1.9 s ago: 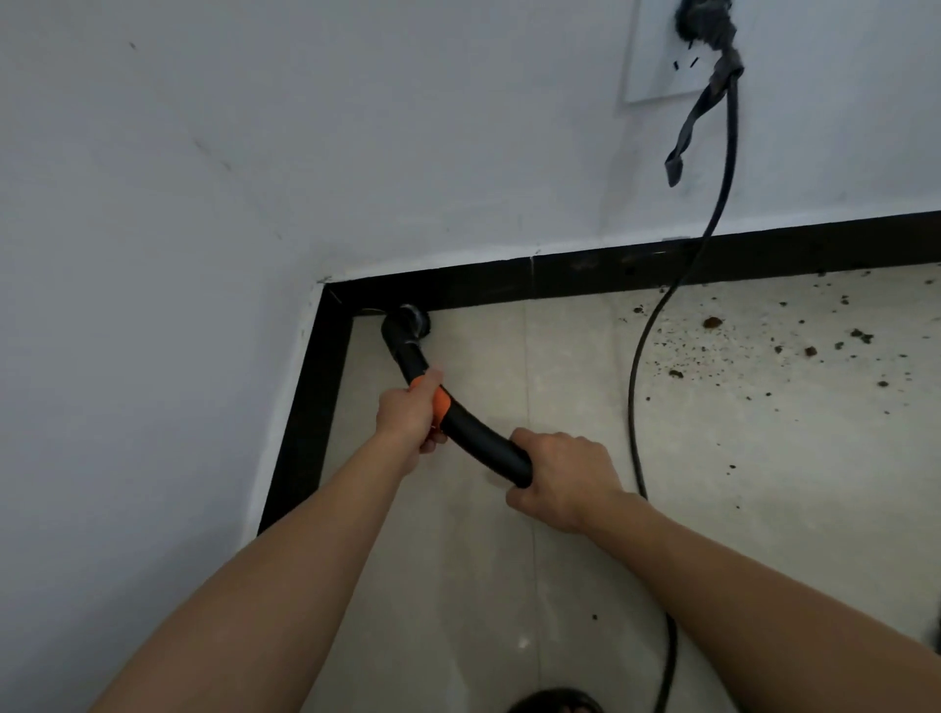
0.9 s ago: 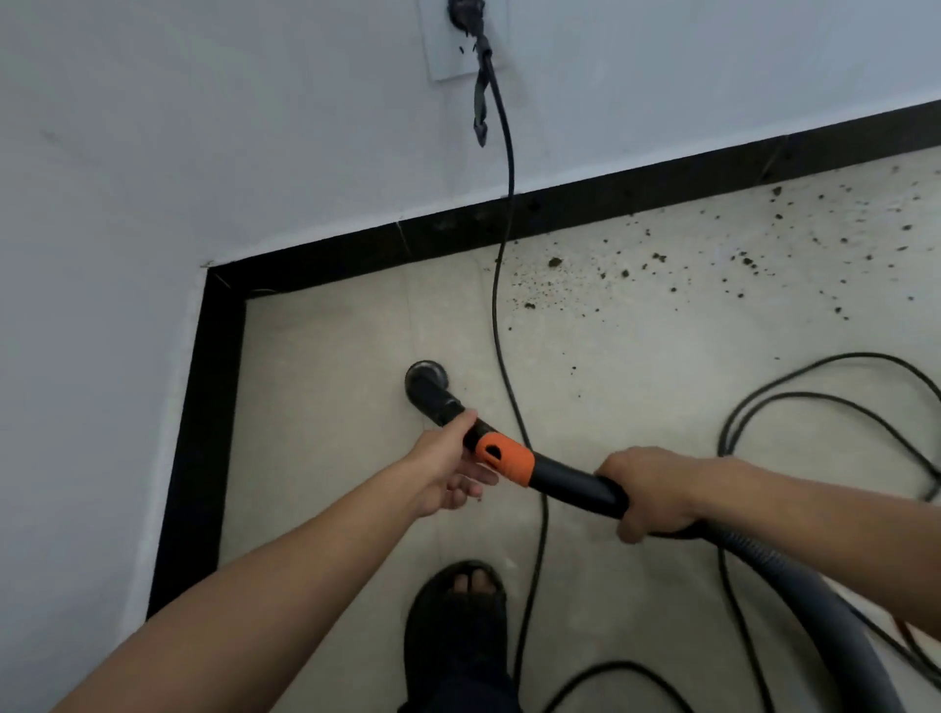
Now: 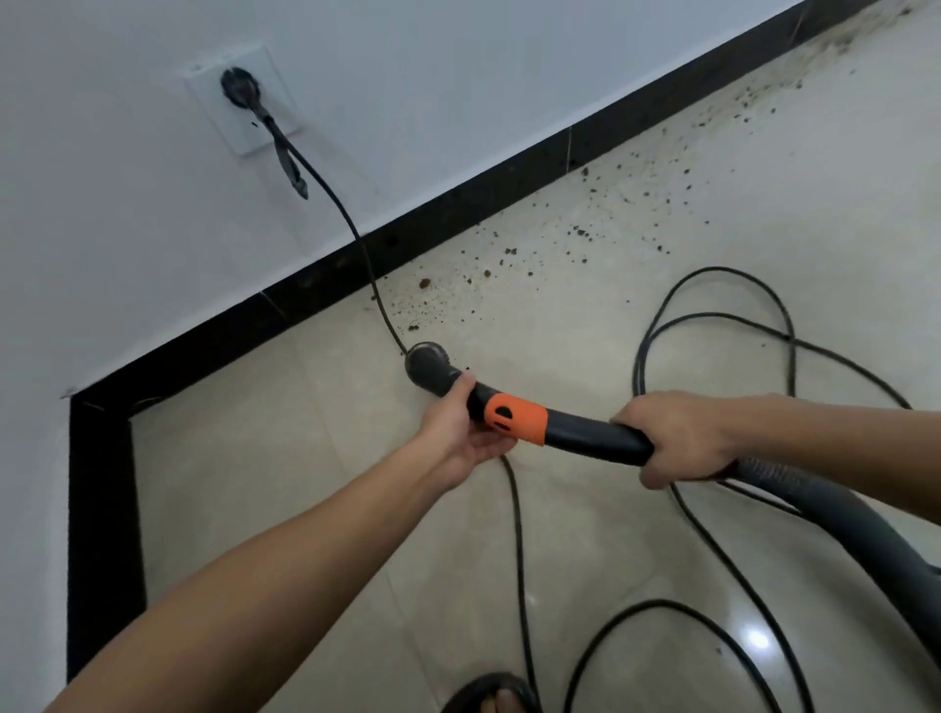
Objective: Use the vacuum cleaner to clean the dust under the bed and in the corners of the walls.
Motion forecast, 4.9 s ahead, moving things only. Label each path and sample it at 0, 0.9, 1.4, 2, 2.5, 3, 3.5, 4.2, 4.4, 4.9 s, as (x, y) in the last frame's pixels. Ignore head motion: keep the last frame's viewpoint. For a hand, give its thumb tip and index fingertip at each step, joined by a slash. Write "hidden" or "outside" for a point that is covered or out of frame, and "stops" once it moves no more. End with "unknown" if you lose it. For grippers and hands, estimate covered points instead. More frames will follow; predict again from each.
black and orange vacuum hose handle with brush nozzle: (525, 420) (475, 369) (437, 325) (463, 294) (416, 337) (477, 305) (453, 303) (527, 312) (509, 311) (520, 359)
left hand: (481, 378)/(492, 401) (438, 342)/(444, 360) (405, 297)/(413, 316) (433, 261)/(440, 284) (396, 313)/(401, 333) (459, 279)/(461, 300) (438, 283)/(440, 303) (516, 290)/(513, 309) (503, 286)/(499, 305) (512, 330)/(511, 352)
right hand: (647, 482)/(641, 457) (561, 394)/(543, 377) (515, 341)/(504, 330) (528, 324)/(525, 314) (491, 360)/(483, 350) (538, 343)/(533, 328) (513, 335)/(508, 320) (566, 362)/(571, 340) (555, 361)/(557, 338) (580, 409)/(581, 384)

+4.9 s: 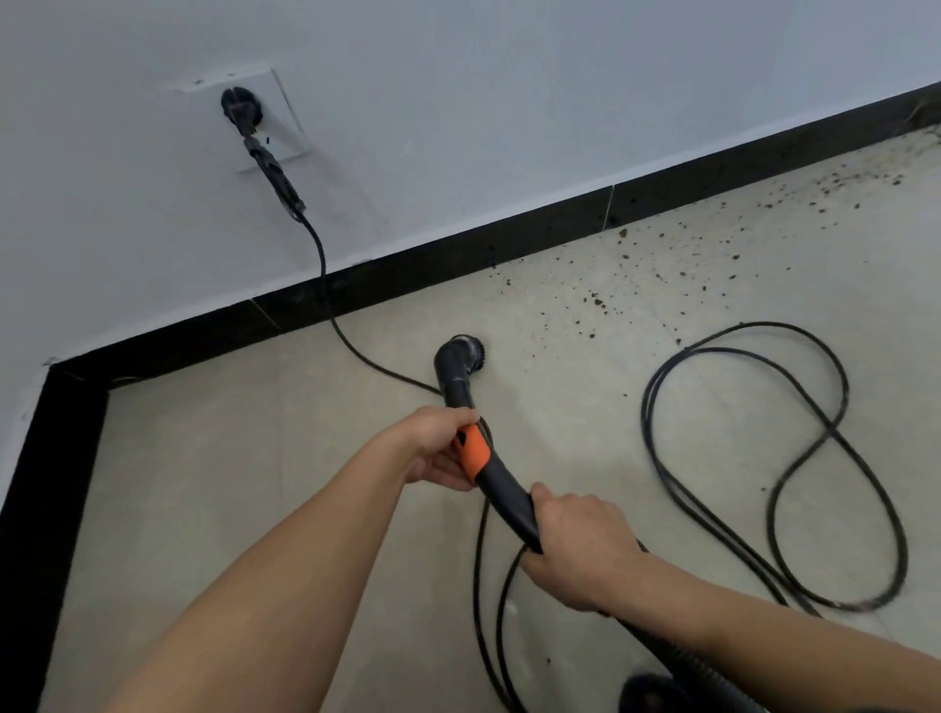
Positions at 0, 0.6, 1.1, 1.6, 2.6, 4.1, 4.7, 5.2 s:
black and orange vacuum hose handle with brush nozzle: (476, 457) (551, 483) (657, 533) (596, 463) (619, 413) (521, 387) (497, 368) (605, 318)
left hand: (479, 420)/(473, 442) (556, 446)/(546, 470) (666, 496)/(645, 527) (609, 430)/(594, 455) (620, 372)/(608, 398) (519, 356)/(512, 380) (494, 340)/(490, 363) (600, 290)/(588, 309)
right hand: (521, 539)/(532, 507) (588, 583)/(607, 552) (678, 673)/(709, 648) (629, 569)/(649, 547) (650, 502)/(669, 487) (571, 458)/(576, 438) (549, 431)/(552, 412) (641, 383)/(650, 368)

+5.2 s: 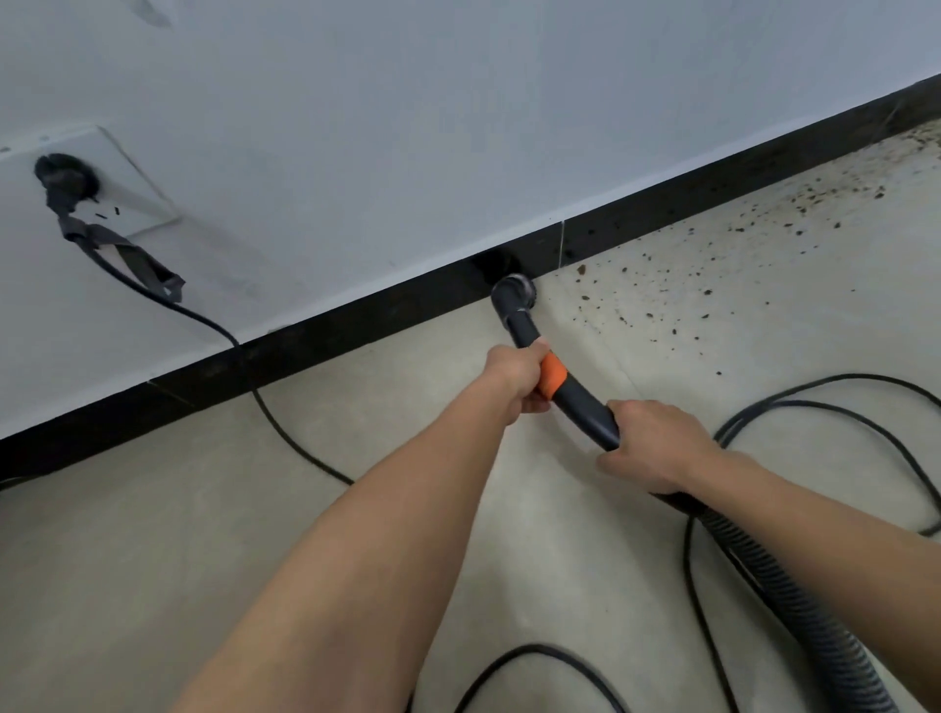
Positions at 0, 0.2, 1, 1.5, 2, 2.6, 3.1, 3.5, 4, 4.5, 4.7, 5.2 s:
black and orange vacuum hose handle with brush nozzle: (554, 378) (586, 357) (423, 434) (364, 566) (572, 498) (478, 633) (612, 512) (800, 467) (806, 533) (741, 469) (802, 429) (769, 438)
left hand: (547, 344)/(536, 364) (585, 323)/(570, 341) (417, 398)/(417, 421) (360, 524)/(359, 559) (581, 454)/(564, 482) (471, 580)/(465, 636) (613, 463)/(594, 495) (813, 422)/(779, 446) (828, 487)/(780, 518) (766, 423)/(730, 455) (819, 387)/(782, 415) (789, 400)/(756, 428)
right hand: (600, 455)/(609, 437) (620, 440)/(640, 424) (479, 510)/(485, 482) (444, 647)/(443, 605) (610, 622)/(636, 604) outside (667, 641)/(689, 622) (836, 583)/(861, 568) (864, 668)/(879, 636) (813, 559)/(796, 542) (845, 538)/(860, 522) (834, 538)/(836, 521)

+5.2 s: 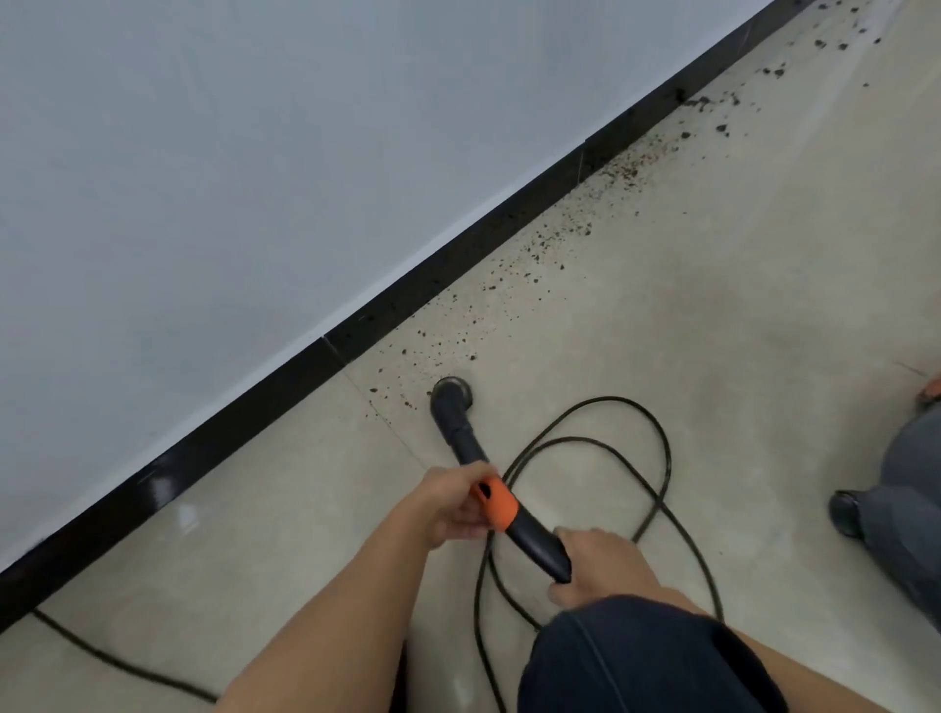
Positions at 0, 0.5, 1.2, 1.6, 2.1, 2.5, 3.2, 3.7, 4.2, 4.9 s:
black and orange vacuum hose handle with brush nozzle: (500, 506) (516, 432) (438, 486) (451, 464) (444, 435) (402, 492) (425, 405) (476, 355) (470, 364) (514, 374)
left hand: (502, 473)/(494, 496) (516, 394)/(505, 415) (435, 452)/(434, 472) (450, 434)/(444, 453) (442, 401)/(435, 425) (393, 458)/(392, 482) (416, 382)/(413, 403) (469, 329)/(461, 340) (468, 331)/(456, 345) (517, 336)/(507, 350)
right hand: (552, 579)/(557, 558) (546, 506)/(558, 495) (488, 546)/(494, 527) (501, 534)/(509, 515) (486, 501)/(494, 486) (463, 549)/(462, 530) (487, 461)/(487, 442) (526, 402)/(523, 386) (512, 402)/(515, 389) (537, 424)/(545, 417)

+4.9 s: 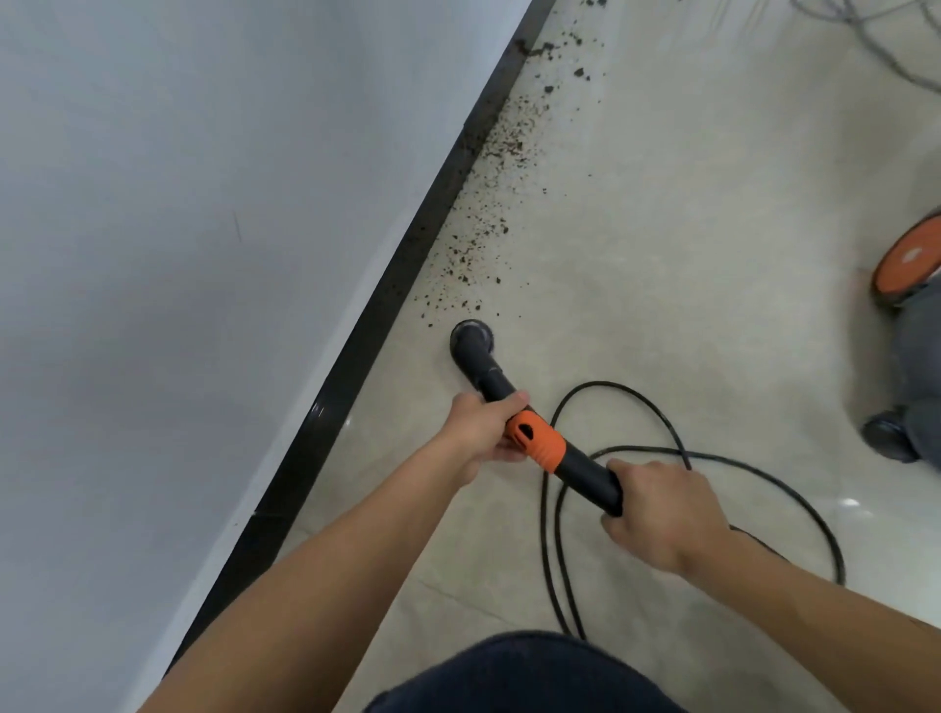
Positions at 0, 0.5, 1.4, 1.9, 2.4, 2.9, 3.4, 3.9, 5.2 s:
black and orange vacuum hose handle with brush nozzle: (541, 442) (605, 395) (604, 302) (568, 338) (554, 338) (500, 403) (506, 352) (509, 392) (569, 256)
left hand: (524, 396)/(512, 411) (597, 351)/(579, 367) (593, 267)/(577, 286) (555, 303)/(550, 325) (541, 305)/(534, 323) (479, 369)/(483, 389) (487, 318)/(490, 339) (483, 358)/(489, 372) (559, 222)/(550, 244)
right hand: (603, 497)/(605, 484) (663, 453)/(660, 439) (663, 353)/(665, 340) (617, 389)/(609, 365) (598, 388)/(592, 365) (557, 449)/(550, 416) (559, 395)/(552, 367) (561, 435)/(550, 403) (601, 298)/(603, 282)

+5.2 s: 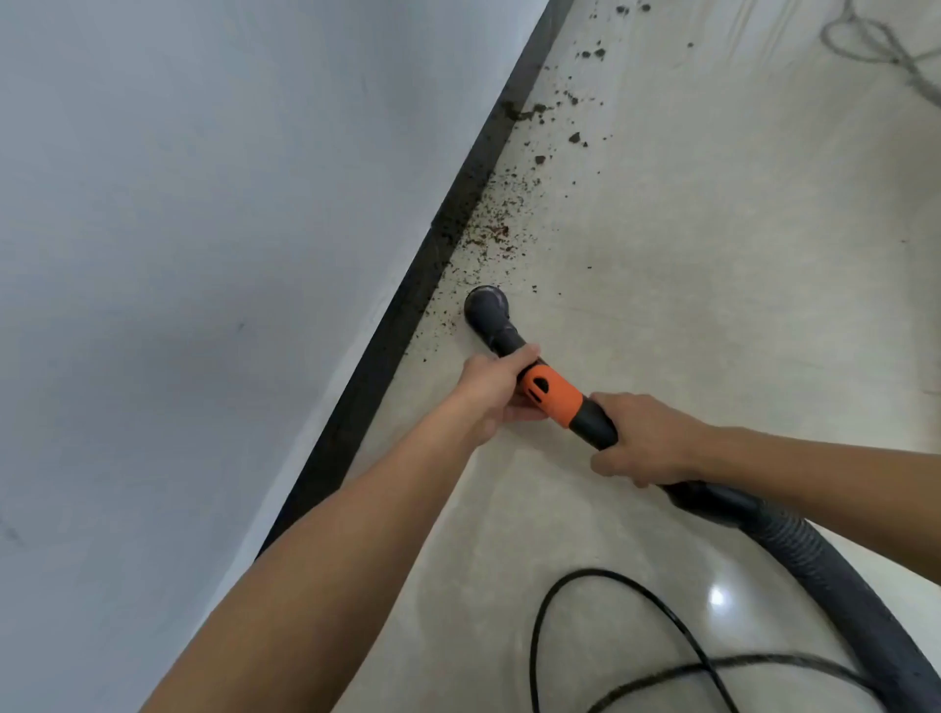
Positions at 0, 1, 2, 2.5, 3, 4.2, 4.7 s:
black and orange vacuum hose handle with brush nozzle: (554, 395) (494, 424) (547, 378) (483, 436) (529, 362) (539, 298) (538, 268)
left hand: (540, 351)/(533, 370) (479, 378)/(476, 397) (554, 329)/(544, 352) (479, 384)/(474, 404) (528, 318)/(518, 337) (535, 263)/(527, 280) (547, 254)/(534, 277)
right hand: (596, 461)/(599, 437) (536, 484)/(540, 457) (571, 469)/(587, 447) (533, 523)/(538, 484) (565, 438)/(580, 411) (585, 364)/(594, 341) (578, 326)/(587, 303)

